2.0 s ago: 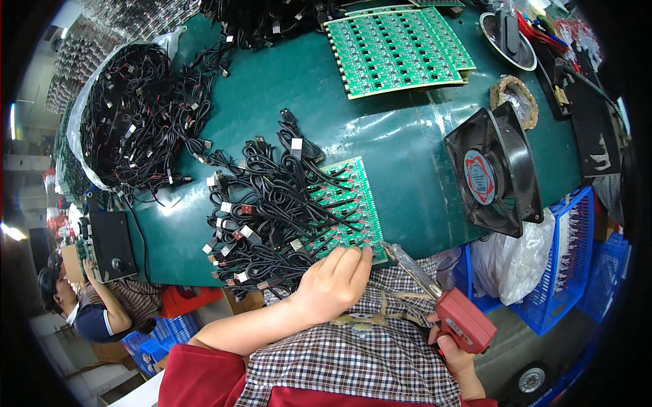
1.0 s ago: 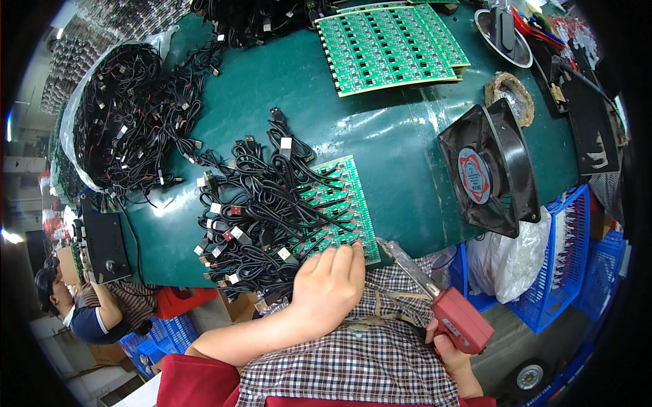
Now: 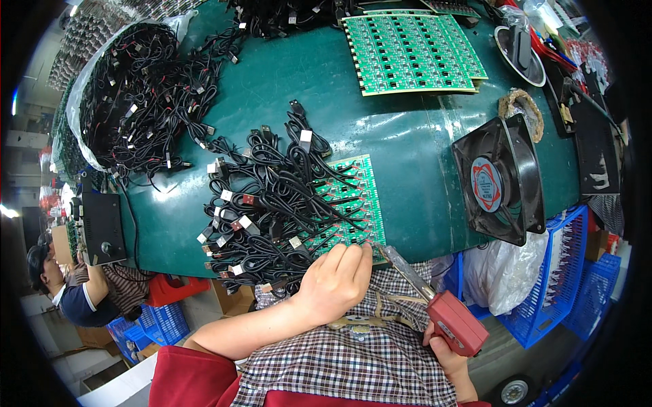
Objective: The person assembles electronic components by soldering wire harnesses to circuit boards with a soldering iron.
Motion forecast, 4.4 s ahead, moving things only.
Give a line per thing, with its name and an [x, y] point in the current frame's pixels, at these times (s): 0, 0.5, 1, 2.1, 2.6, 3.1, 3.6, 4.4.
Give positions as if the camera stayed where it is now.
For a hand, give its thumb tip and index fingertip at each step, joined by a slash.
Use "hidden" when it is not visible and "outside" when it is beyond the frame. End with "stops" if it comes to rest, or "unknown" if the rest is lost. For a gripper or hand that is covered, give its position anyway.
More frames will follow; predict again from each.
red soldering gun: [449, 315] [453, 318] [449, 316] [449, 318] [447, 317] [457, 317] [580, 276] [510, 335]
left hand: [358, 263]/[366, 246] [357, 263]/[365, 246] [358, 267]/[367, 248] [359, 270]/[366, 248] [360, 271]/[365, 249] [359, 271]/[367, 250] [355, 260]/[362, 249] [363, 250]/[362, 243]
right hand: [427, 340]/[432, 317] [424, 345]/[437, 310] [419, 343]/[436, 306] [429, 342]/[439, 308] [427, 340]/[439, 306] [438, 340]/[448, 309] [571, 301]/[566, 268] [497, 358]/[506, 315]

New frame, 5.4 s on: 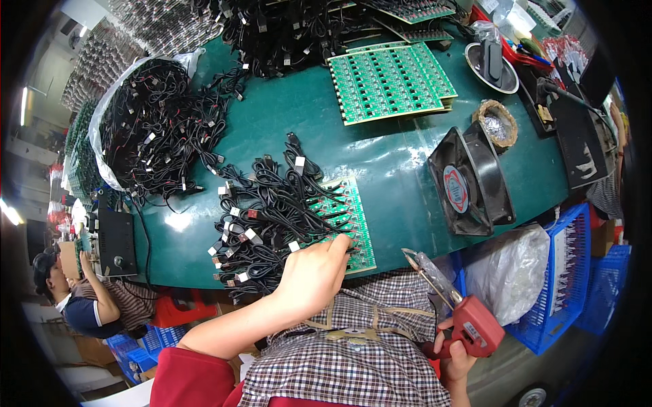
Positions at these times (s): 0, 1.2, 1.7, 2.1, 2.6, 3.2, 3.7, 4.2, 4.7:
red soldering gun: [471, 319] [443, 318] [444, 319] [449, 321] [442, 322] [469, 330] [541, 207] [561, 274] [561, 314]
right hand: [453, 345]/[462, 310] [420, 345]/[431, 310] [422, 345]/[433, 310] [425, 347]/[434, 313] [419, 345]/[431, 312] [451, 357]/[455, 320] [545, 220]/[535, 202] [558, 290]/[555, 268] [550, 333]/[553, 309]

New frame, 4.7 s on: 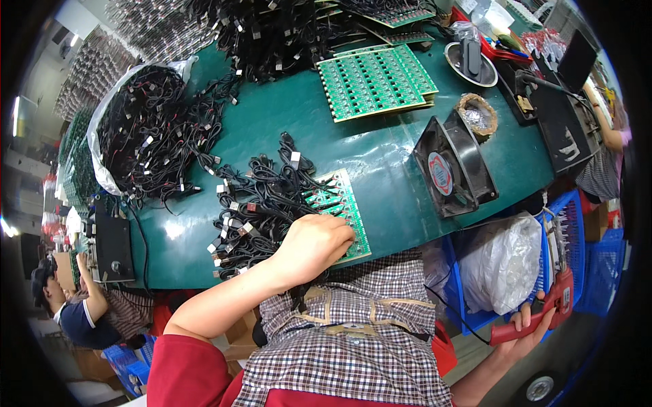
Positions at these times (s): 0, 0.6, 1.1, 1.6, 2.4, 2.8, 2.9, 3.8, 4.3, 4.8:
red soldering gun: [559, 292] [504, 315] [464, 311] [442, 311] [448, 310] [468, 290] stops
coiled black USB cable: [298, 296] [301, 297] hidden hidden hidden hidden [301, 283] stops
coiled black USB cable: hidden hidden hidden hidden hidden hidden hidden [234, 152] [231, 150] [263, 210]
left hand: [347, 246]/[348, 239] [347, 257]/[351, 247] [354, 251]/[354, 244] [352, 251]/[351, 247] [351, 251]/[349, 248] [335, 243]/[338, 227] [264, 196]/[269, 177] [220, 138]/[225, 122] [237, 153]/[237, 148] [270, 195]/[277, 194]
right hand: [551, 311]/[551, 288] [490, 342]/[493, 305] [446, 339]/[449, 307] [423, 334]/[427, 309] [426, 333]/[434, 303] [443, 321]/[441, 303] [443, 320]/[441, 303] [448, 309]/[447, 294] [450, 311]/[452, 293] [445, 317]/[450, 291]

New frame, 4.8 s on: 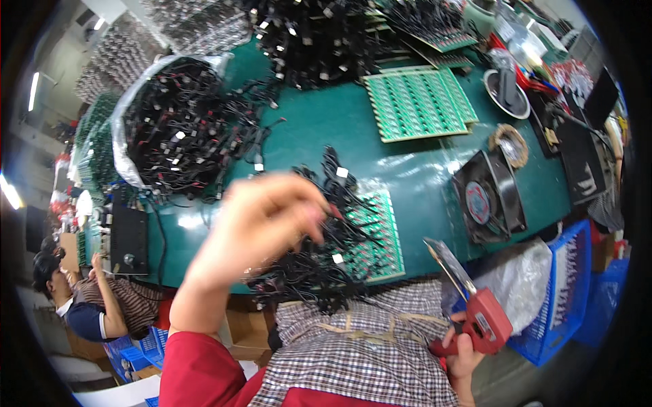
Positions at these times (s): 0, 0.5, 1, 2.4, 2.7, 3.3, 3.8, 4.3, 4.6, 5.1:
red soldering gun: [483, 314] [480, 271] [479, 267] [469, 331] [458, 335] [454, 335] [462, 335] [460, 336] [455, 337] [450, 339]
coiled black USB cable: [311, 229] [371, 337] [373, 335] hidden hidden hidden hidden hidden hidden hidden
left hand: [316, 213]/[323, 213] [418, 287]/[420, 288] [427, 288]/[427, 296] [384, 273]/[384, 268] [382, 273]/[384, 269] [381, 274]/[383, 268] [380, 274]/[383, 268] [379, 282]/[385, 274] stops
right hand: [462, 337]/[468, 312] [430, 301]/[456, 266] [432, 298]/[457, 264] [444, 352]/[449, 330] [434, 357]/[440, 336] [429, 356]/[441, 329] [437, 356]/[446, 330] [440, 357]/[447, 332] [434, 358]/[440, 334] [427, 360]/[444, 327]

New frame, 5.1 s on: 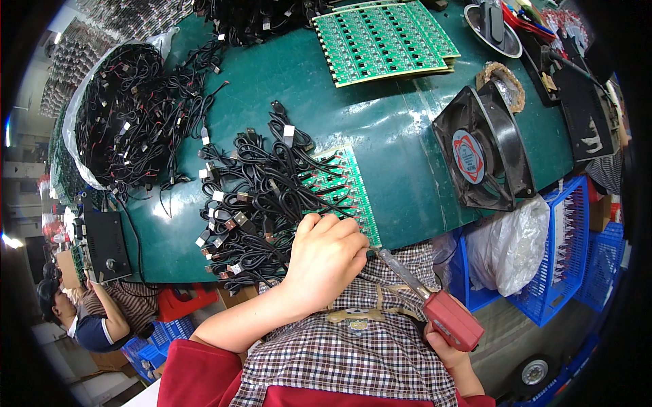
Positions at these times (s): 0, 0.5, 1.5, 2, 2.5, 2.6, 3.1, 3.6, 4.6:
red soldering gun: [445, 313] [463, 312] [501, 305] [550, 310] [552, 289] [552, 293] [555, 307] [558, 325] hidden
green circuit board with attached black cables: [337, 199] [337, 199] [230, 237] hidden outside outside outside stops
green circuit board panel: [378, 43] [378, 43] [378, 43] [378, 43] [378, 43] [378, 43] [371, 78] [347, 190] [403, 193]
left hand: [359, 252]/[361, 247] [358, 262]/[359, 246] [221, 269]/[218, 249] unknown
right hand: [420, 338]/[438, 298] [438, 337]/[447, 303] [473, 323]/[494, 295] [523, 316]/[532, 293] [533, 320]/[530, 302] [535, 319]/[533, 299] [540, 324]/[538, 303] [544, 335]/[547, 308] unknown

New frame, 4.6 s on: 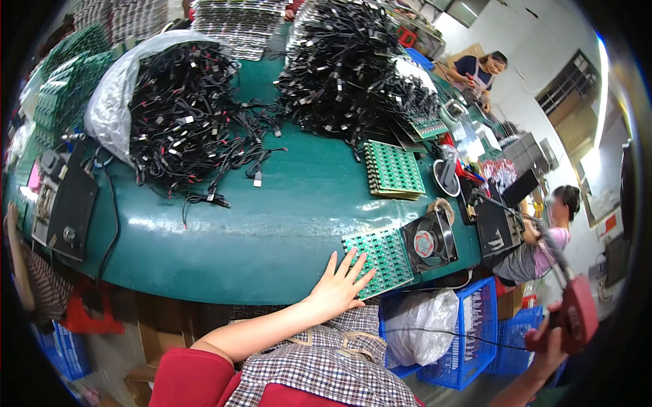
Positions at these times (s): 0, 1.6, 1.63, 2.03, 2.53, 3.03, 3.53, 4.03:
red soldering gun: [575, 307] [429, 299] [429, 299] [419, 288] [413, 291] [409, 291] [406, 295] [417, 287]
coiled black USB cable: [256, 164] [306, 214] [307, 215] [306, 234] [305, 259] [307, 258] [315, 258] hidden
left hand: [361, 306]/[373, 271] [306, 215]/[304, 209] [316, 222]/[315, 219] [335, 243]/[333, 244] [340, 242]/[339, 239] [340, 243]/[341, 239] [343, 243]/[345, 237] [363, 259]/[363, 259]
right hand: [554, 329]/[558, 308] [412, 316]/[418, 298] [408, 316]/[415, 298] [397, 306]/[402, 291] [397, 307]/[396, 295] [394, 307]/[394, 294] [389, 311]/[391, 295] [388, 308]/[394, 286]

